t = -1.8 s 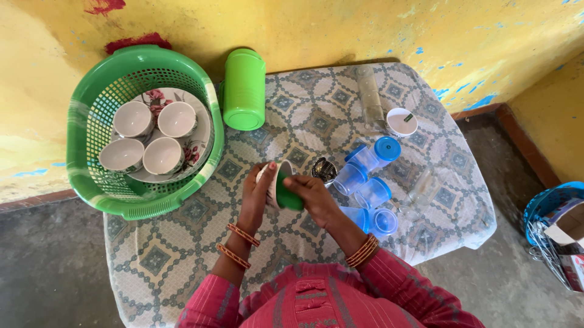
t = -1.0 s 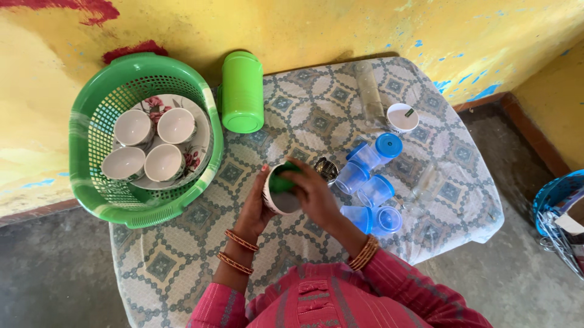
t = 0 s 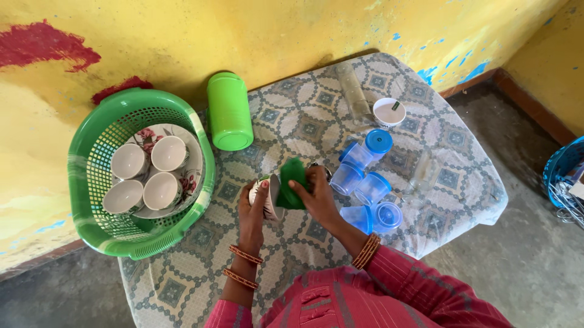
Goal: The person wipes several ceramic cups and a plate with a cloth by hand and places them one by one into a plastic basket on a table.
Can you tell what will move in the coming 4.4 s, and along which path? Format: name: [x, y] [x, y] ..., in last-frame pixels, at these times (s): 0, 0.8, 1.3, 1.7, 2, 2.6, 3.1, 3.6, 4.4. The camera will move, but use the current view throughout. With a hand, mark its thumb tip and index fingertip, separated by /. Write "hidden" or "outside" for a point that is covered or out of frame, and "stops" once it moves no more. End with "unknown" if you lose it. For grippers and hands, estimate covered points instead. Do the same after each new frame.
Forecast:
white ceramic cup with leaf pattern: [266, 197] [271, 193] [279, 192] [278, 186] [276, 191] [281, 186] [280, 191] [281, 185] [274, 193]
green cloth: [292, 184] [285, 201] [271, 208] [283, 183] [287, 185] [279, 182] [278, 180] [282, 188] [278, 207]
left hand: [263, 184]/[261, 181] [261, 180]/[271, 175] [254, 178]/[272, 181] [259, 184]/[267, 175] [257, 183]/[279, 185] [250, 178]/[278, 170] [255, 178]/[279, 172] [259, 178]/[284, 179] [252, 181]/[273, 180]
right hand: [293, 182]/[303, 174] [288, 195]/[277, 195] [265, 223]/[270, 204] [282, 183]/[282, 176] [286, 188]/[290, 179] [282, 195]/[282, 183] [291, 194]/[285, 184] [283, 192]/[281, 182] [271, 205]/[267, 197]

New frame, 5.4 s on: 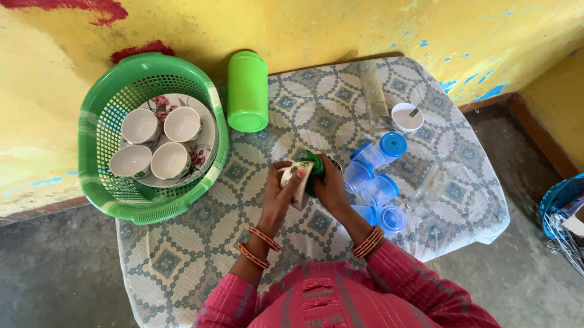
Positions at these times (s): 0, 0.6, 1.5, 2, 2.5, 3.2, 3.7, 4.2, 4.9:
white ceramic cup with leaf pattern: [297, 183] [300, 188] [299, 183] [303, 183] [299, 185] [300, 196] [296, 187] [297, 185] [291, 179]
green cloth: [311, 168] [309, 177] [315, 177] [319, 178] [315, 177] [303, 178] [310, 177] [314, 175] [299, 169]
left hand: [299, 173]/[293, 167] [309, 204]/[301, 175] [304, 200]/[293, 175] [309, 203]/[295, 177] [307, 202]/[295, 176] [291, 181]/[298, 176] [278, 177]/[296, 173] [285, 174]/[294, 169] [238, 166]/[290, 154]
right hand: [310, 173]/[308, 157] [308, 181]/[303, 164] [306, 178]/[302, 164] [310, 178]/[306, 165] [311, 181]/[306, 166] [309, 184]/[299, 163] [304, 182]/[303, 166] [308, 179]/[309, 166] [303, 179]/[309, 170]

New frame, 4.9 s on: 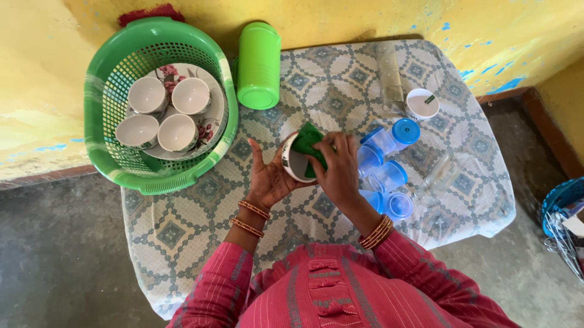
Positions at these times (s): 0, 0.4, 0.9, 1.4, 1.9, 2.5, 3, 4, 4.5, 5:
white ceramic cup with leaf pattern: [300, 158] [305, 161] [307, 160] [308, 152] [307, 153] [309, 149] [313, 149] [311, 152] stops
green cloth: [308, 148] [306, 160] [304, 162] [307, 151] [308, 156] [309, 156] [313, 154] [305, 154] stops
left hand: [246, 141]/[300, 132] [250, 137]/[305, 135] [254, 131]/[308, 133] [251, 125]/[311, 127] [259, 122]/[311, 130] [252, 126]/[310, 126] [290, 137]/[310, 128] [289, 134]/[311, 141] stops
right hand: [312, 158]/[319, 149] [306, 175]/[304, 159] [301, 168]/[302, 153] [309, 161]/[310, 146] [309, 163]/[311, 142] [305, 150]/[305, 136] [311, 148]/[313, 136] [303, 156]/[308, 141] stops

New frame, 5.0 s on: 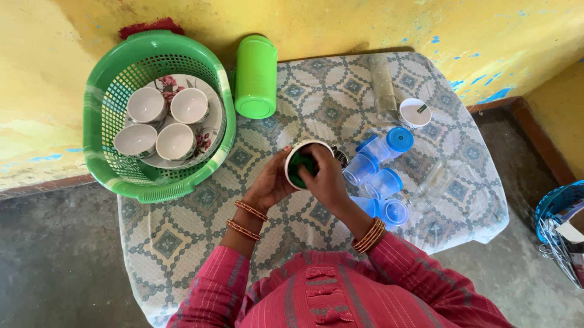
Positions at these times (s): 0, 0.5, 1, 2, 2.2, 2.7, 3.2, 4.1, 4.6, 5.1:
white ceramic cup with leaf pattern: [308, 164] [306, 161] [283, 153] [284, 164] [294, 160] [298, 154] [301, 164] [297, 169] [300, 163] [292, 169]
green cloth: [302, 167] [298, 169] [309, 191] [290, 154] [306, 142] [314, 155] [314, 155] [308, 151] [318, 137] [314, 172]
left hand: [285, 147]/[305, 153] [289, 147]/[302, 141] [255, 141]/[286, 145] [277, 155]/[286, 150] [281, 154]/[293, 155] [291, 155]/[296, 154] [304, 187]/[306, 167] [305, 187]/[305, 165] [304, 179]/[301, 158] [268, 155]/[281, 151]
right hand: [300, 168]/[304, 152] [300, 168]/[299, 157] [311, 189]/[301, 152] [285, 173]/[282, 150] [305, 137]/[299, 127] [317, 133]/[303, 126] [315, 143]/[306, 131] [296, 162]/[296, 138] [320, 144]/[319, 128] [319, 152]/[300, 152]

